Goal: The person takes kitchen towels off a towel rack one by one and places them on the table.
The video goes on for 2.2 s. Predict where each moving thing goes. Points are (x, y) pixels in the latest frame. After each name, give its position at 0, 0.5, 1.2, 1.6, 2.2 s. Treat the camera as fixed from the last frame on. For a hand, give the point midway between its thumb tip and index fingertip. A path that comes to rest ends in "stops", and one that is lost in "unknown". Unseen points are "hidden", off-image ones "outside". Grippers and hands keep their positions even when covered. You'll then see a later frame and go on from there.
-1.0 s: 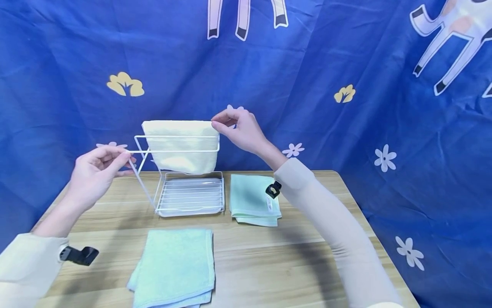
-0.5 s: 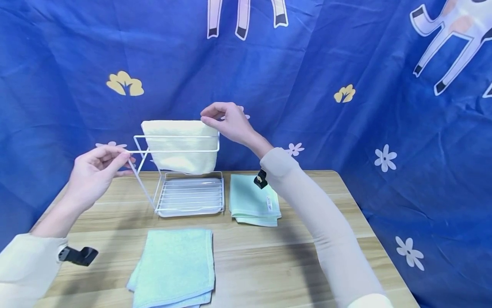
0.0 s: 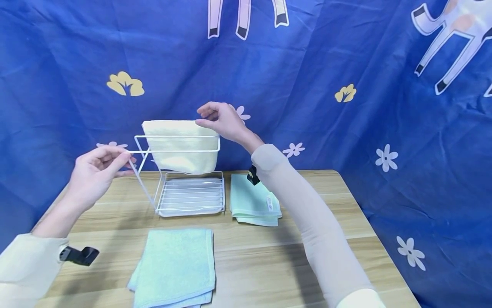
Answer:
pale yellow towel: (183, 145) (183, 145) (188, 144) (194, 139) (196, 128)
right hand: (183, 117) (182, 124) (185, 119) (188, 111) (193, 99)

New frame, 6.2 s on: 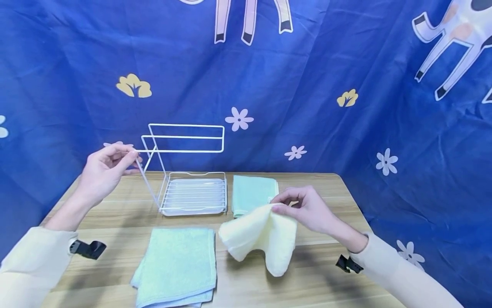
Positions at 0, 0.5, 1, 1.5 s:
pale yellow towel: (263, 234) (258, 266) (256, 268) (262, 267)
right hand: (259, 209) (253, 241) (256, 237) (260, 235)

